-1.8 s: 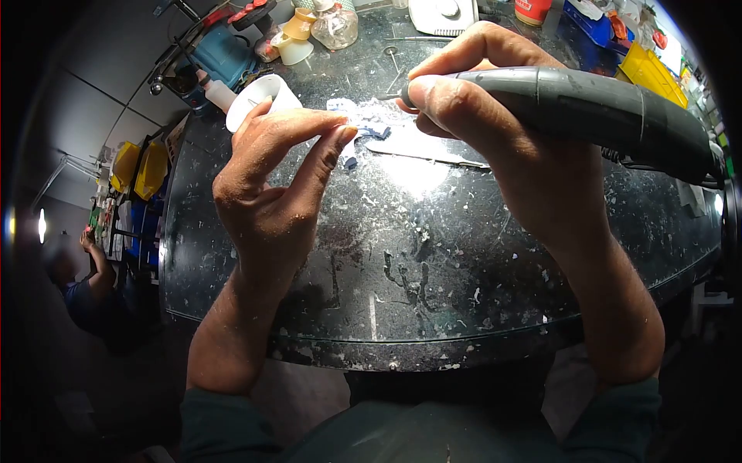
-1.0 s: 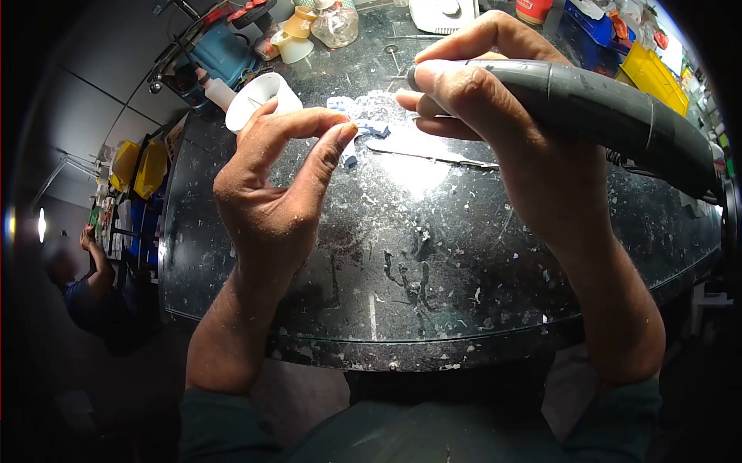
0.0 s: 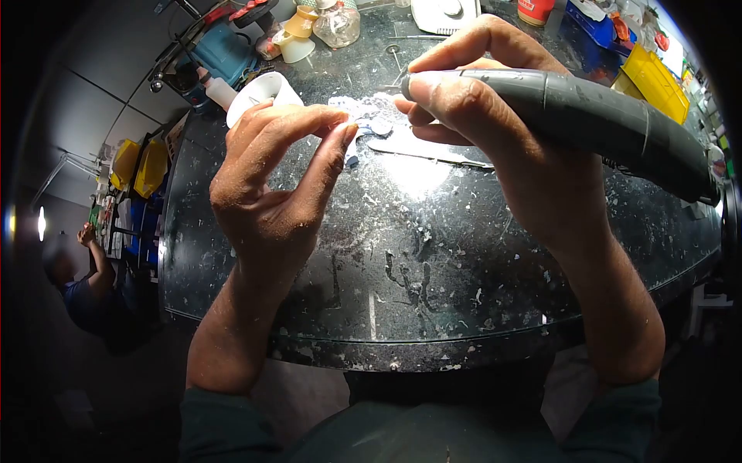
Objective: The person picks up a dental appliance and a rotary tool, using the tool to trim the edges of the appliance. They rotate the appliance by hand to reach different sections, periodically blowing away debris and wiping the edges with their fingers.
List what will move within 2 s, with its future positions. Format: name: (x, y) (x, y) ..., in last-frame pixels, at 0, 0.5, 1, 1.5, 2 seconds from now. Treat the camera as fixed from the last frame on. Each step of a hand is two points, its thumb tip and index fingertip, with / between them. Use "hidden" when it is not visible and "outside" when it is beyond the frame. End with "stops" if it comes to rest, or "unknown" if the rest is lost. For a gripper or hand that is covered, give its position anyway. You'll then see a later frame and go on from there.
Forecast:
dark gray rotary tool: (565, 108) (560, 109) (579, 109) (561, 145) (564, 129)
right hand: (455, 89)/(422, 66) (427, 93)/(410, 76) (436, 79)/(433, 67) (415, 100)/(419, 76) (420, 92)/(428, 79)

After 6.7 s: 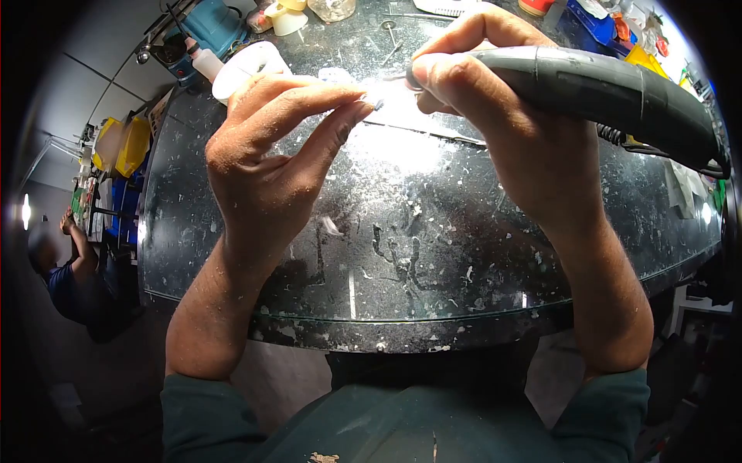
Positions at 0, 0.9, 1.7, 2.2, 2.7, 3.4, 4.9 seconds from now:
dark gray rotary tool: hidden (567, 83) (562, 85) (564, 83) (570, 80) (566, 77) (548, 70)
left hand: (353, 120)/(358, 98) (354, 121)/(356, 97) (359, 119)/(349, 101) (350, 119)/(348, 96) (355, 115)/(352, 94) (353, 112)/(350, 91) (355, 109)/(349, 84)

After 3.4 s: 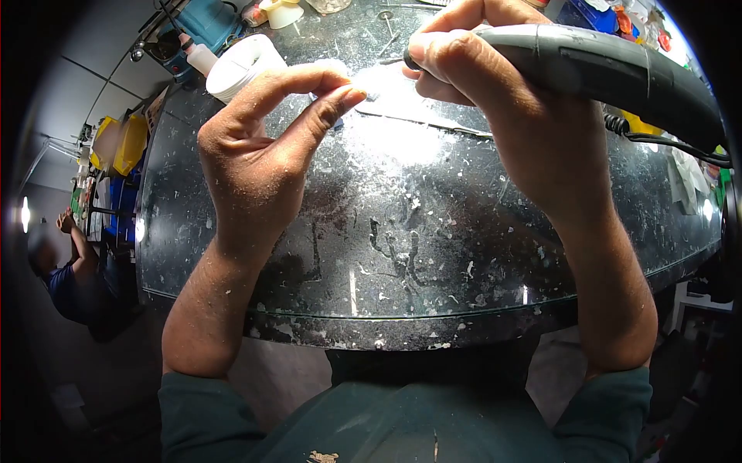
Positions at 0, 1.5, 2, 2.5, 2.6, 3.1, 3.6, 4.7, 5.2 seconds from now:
clear dental aligner: (381, 79) (386, 75) (393, 85) (358, 47) (363, 47) (376, 49) (381, 56) (379, 65) (375, 64)
dark gray rotary tool: (570, 61) (550, 57) (547, 65) (581, 60) (583, 59) (588, 59) (586, 60) (579, 58) (583, 53)
left hand: (346, 102)/(343, 80) (347, 99)/(342, 73) (362, 116)/(363, 86) (322, 84)/(318, 57) (328, 87)/(325, 62) (342, 97)/(340, 71) (345, 108)/(342, 74) (342, 115)/(342, 78) (343, 105)/(340, 71)
right hand: (461, 41)/(440, 34) (430, 66)/(409, 28) (431, 50)/(419, 26) (477, 5)/outside (501, 16)/outside (516, 27)/outside (514, 32)/outside (487, 36)/(454, 4) (468, 32)/(440, 4)

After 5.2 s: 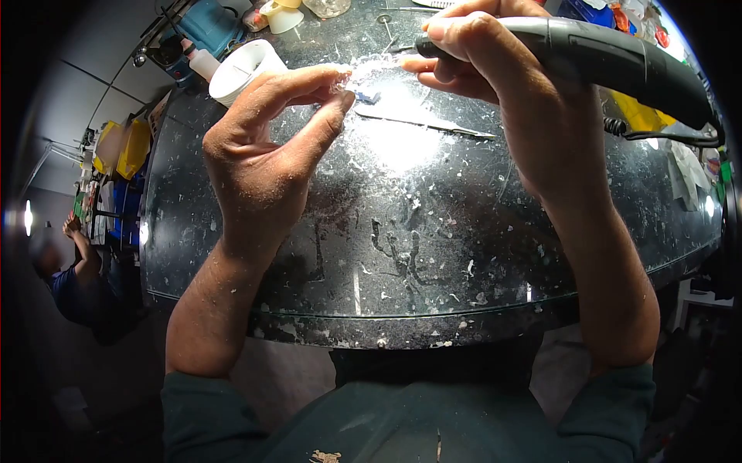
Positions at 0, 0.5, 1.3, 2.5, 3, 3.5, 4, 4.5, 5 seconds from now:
clear dental aligner: (373, 68) (377, 71) (377, 74) (379, 81) (377, 83) (377, 85) (376, 79) (376, 85) (375, 65)
dark gray rotary tool: (573, 51) (566, 54) (560, 57) (558, 55) (554, 57) (544, 75) (530, 62) (524, 52) (561, 47)
right hand: (460, 36)/(434, 9) (452, 42)/(433, 11) (437, 48)/(425, 19) (422, 49)/(419, 21) (421, 55)/(418, 27) (399, 73)/(396, 29) (401, 82)/(396, 19) (396, 67)/(383, 27) outside/(435, 2)

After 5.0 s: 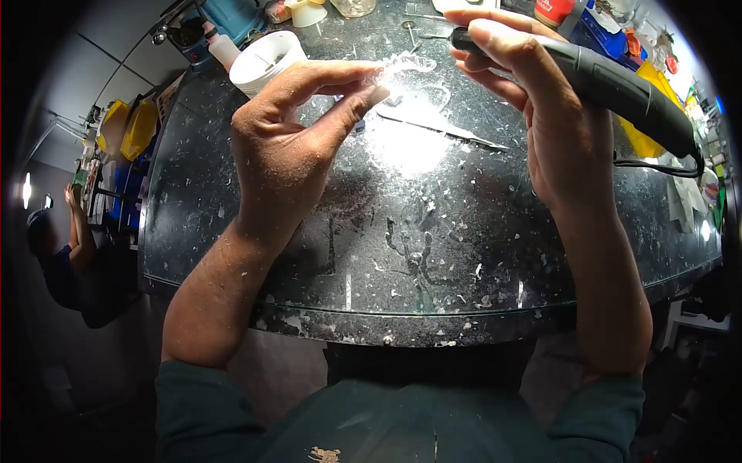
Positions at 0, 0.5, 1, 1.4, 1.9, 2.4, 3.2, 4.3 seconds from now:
clear dental aligner: (407, 69) (409, 76) (413, 75) (418, 80) (411, 87) stops
dark gray rotary tool: (583, 74) (580, 71) (586, 82) (589, 84) (578, 84) (576, 82) (579, 76) (553, 94)
left hand: (362, 102)/(366, 76) (371, 100)/(373, 77) (375, 106)/(375, 79) (373, 105)/(375, 77) (373, 113)/(379, 90) (373, 113)/(379, 90) (376, 110)/(380, 88) (380, 105)/(381, 83)
right hand: (490, 16)/(472, 18) (486, 43)/(478, 50) (481, 56)/(481, 49) (487, 55)/(463, 48) (472, 54)/(469, 59) (467, 57)/(464, 62) (468, 55)/(459, 59) (448, 82)/(431, 53)

